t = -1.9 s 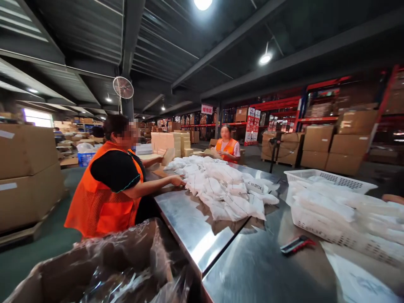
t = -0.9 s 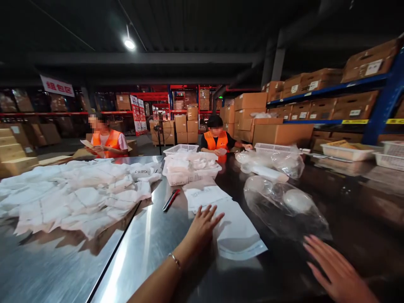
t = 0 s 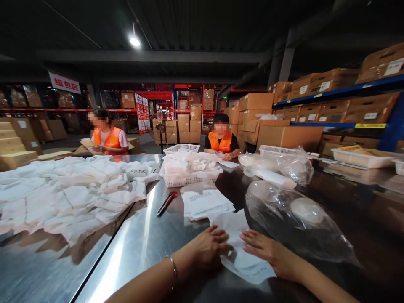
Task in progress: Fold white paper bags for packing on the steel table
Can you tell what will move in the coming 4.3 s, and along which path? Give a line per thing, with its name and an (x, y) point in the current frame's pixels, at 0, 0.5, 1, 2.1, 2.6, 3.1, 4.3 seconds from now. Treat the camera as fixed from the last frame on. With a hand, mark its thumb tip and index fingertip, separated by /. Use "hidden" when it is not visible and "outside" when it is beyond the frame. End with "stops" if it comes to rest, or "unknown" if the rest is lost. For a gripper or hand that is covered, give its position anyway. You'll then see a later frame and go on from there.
white paper bag: (242, 249) (232, 241) (232, 239) (227, 232) hidden hidden hidden
left hand: (223, 265)/(231, 251) (215, 240)/(216, 255) (211, 228)/(213, 242) (230, 250)/(236, 240) unknown
right hand: (257, 262)/(240, 251) (252, 239)/(252, 253) (248, 234)/(256, 246) (226, 224)/(226, 214) unknown

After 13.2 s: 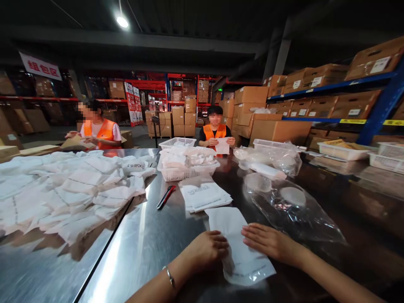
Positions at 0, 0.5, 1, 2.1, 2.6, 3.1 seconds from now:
white paper bag: (239, 246) (230, 227) (232, 230) (230, 231) stops
left hand: (227, 260)/(225, 258) (218, 238)/(218, 247) (216, 252)/(223, 251) (206, 221)/(209, 230) (203, 225)/(206, 231) (197, 231)/(201, 235)
right hand: (256, 245)/(242, 242) (255, 239)/(250, 251) (252, 239)/(240, 234) (243, 221)/(249, 235) stops

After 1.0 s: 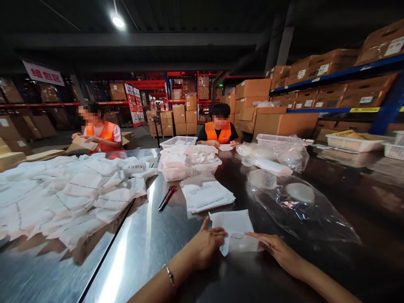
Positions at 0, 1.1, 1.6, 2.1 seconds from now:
left hand: (219, 254)/(227, 253) (208, 222)/(211, 231) (206, 226)/(208, 232) (199, 232)/(204, 236)
right hand: (256, 240)/(244, 235) (247, 221)/(254, 236) (242, 220)/(252, 233) (244, 220)/(252, 234)

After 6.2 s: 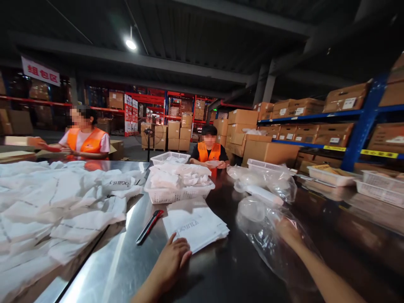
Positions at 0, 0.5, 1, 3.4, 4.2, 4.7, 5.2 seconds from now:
white paper bag: (197, 226) (193, 228) (195, 230) (190, 237) (200, 247) (207, 255) (204, 271)
round translucent plastic lid: hidden hidden (285, 238) hidden (228, 290) (227, 285) (215, 279)
clear plastic bag of lids: (275, 236) (271, 235) (267, 235) (278, 250) stops
left hand: (190, 251)/(194, 257) (195, 266)/(198, 260) (192, 262)/(194, 250) (198, 269)/(209, 241) (194, 277)/(210, 238) (204, 289)/(223, 254) (197, 295)/(216, 257)

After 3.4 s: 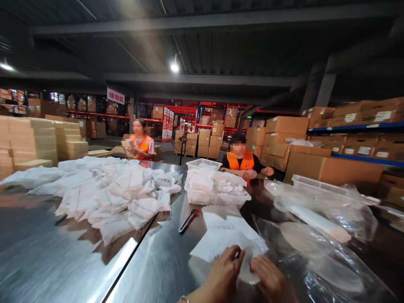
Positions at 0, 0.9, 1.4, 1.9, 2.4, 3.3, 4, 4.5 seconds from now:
white paper bag: (226, 242) (239, 250) (246, 260) (242, 276) (236, 279) (220, 272) (211, 281) (194, 302)
round translucent plastic lid: hidden (271, 296) (270, 295) (255, 285) hidden hidden hidden hidden
left hand: (235, 275)/(246, 251) (232, 278)/(249, 245) (243, 292)/(264, 263) (234, 298)/(255, 269) (237, 302)/(257, 273) (239, 284)/(245, 267) (240, 286)/(243, 271) (239, 274)/(236, 271)

